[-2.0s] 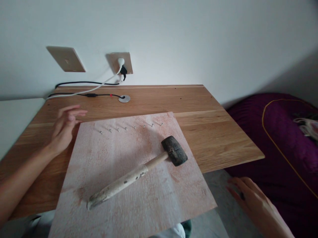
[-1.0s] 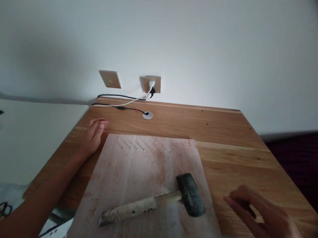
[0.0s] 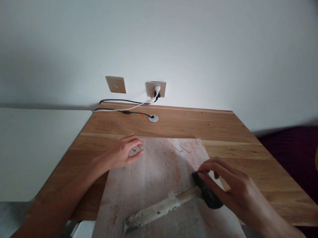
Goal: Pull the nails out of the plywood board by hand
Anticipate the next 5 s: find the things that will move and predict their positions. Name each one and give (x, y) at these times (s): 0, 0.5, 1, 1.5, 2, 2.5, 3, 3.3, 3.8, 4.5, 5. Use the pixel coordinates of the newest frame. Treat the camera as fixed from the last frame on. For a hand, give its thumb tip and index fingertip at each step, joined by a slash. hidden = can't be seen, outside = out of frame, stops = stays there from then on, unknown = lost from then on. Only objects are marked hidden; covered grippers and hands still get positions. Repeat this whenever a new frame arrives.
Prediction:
small metal nail: (163, 151) (163, 151) (162, 151) (162, 151) (163, 151) (164, 150) (163, 164) (162, 173) stops
left hand: (141, 150)/(142, 150) (139, 152)/(143, 153) (141, 150)/(146, 150) (141, 150)/(146, 151) (142, 151)/(147, 151) (145, 152)/(147, 149) (144, 150)/(147, 149) (144, 150)/(146, 149) (147, 152)/(146, 149) stops
right hand: (204, 173)/(200, 176) (174, 155)/(169, 153) (166, 149)/(165, 154) (167, 149)/(163, 154) (167, 148)/(162, 154) (167, 148)/(163, 151) (164, 169)/(156, 167) (160, 152)/(155, 149) (159, 149)/(155, 151) (160, 148)/(154, 151) (160, 148)/(152, 144)

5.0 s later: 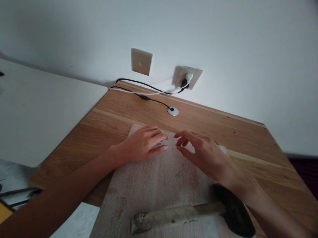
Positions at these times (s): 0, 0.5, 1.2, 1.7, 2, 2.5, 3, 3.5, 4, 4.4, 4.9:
small metal nail: (177, 145) (173, 175) stops
small metal nail: (167, 145) (167, 145) (165, 144) (165, 144) (178, 170) (176, 200) stops
small metal nail: hidden hidden (159, 144) (159, 144) (159, 144) (159, 144) (158, 144) (158, 143) (179, 187) (182, 184) (182, 184)
left hand: (167, 147)/(165, 142) (165, 142)/(166, 141) (162, 134)/(163, 133) (163, 133)/(163, 133) (163, 133)/(163, 133) (163, 131)/(163, 132) (162, 131)/(163, 132) (161, 129)/(163, 130) (162, 130)/(163, 133) (159, 124)/(163, 127) (158, 123)/(163, 126)
right hand: (180, 146)/(172, 139) (177, 156)/(172, 152) (168, 144)/(161, 146) (169, 145)/(159, 143) (178, 166)/(173, 163) (177, 157)/(173, 157) (157, 140)/(152, 143) (160, 141)/(151, 147) (179, 185)/(184, 193) (162, 157)/(160, 154) (153, 141)/(146, 142)

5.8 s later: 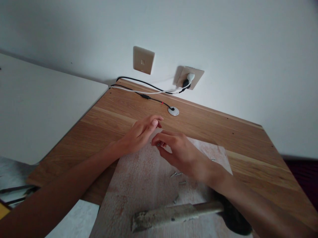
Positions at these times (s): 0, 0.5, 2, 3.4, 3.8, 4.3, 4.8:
small metal nail: (157, 145) hidden (175, 193) stops
small metal nail: (194, 154) (194, 154) (192, 151) (184, 181) stops
small metal nail: (203, 156) (203, 156) (203, 156) (203, 156) (201, 155) (199, 154) (184, 172)
right hand: (160, 146)/(152, 150) (177, 184)/(166, 186) (194, 149)/(188, 150) (205, 152)/(201, 149) (202, 153)/(199, 157) (204, 154)/(197, 155) (190, 173)/(183, 173)

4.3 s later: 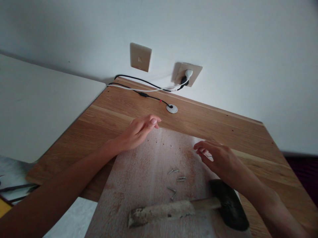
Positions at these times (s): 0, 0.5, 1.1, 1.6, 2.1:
small metal nail: (197, 151) (182, 170) (181, 176) stops
right hand: (202, 151)/(194, 153) (187, 170)/(180, 170) (213, 151)/(208, 148) (210, 154)/(204, 150) (209, 154)/(203, 148)

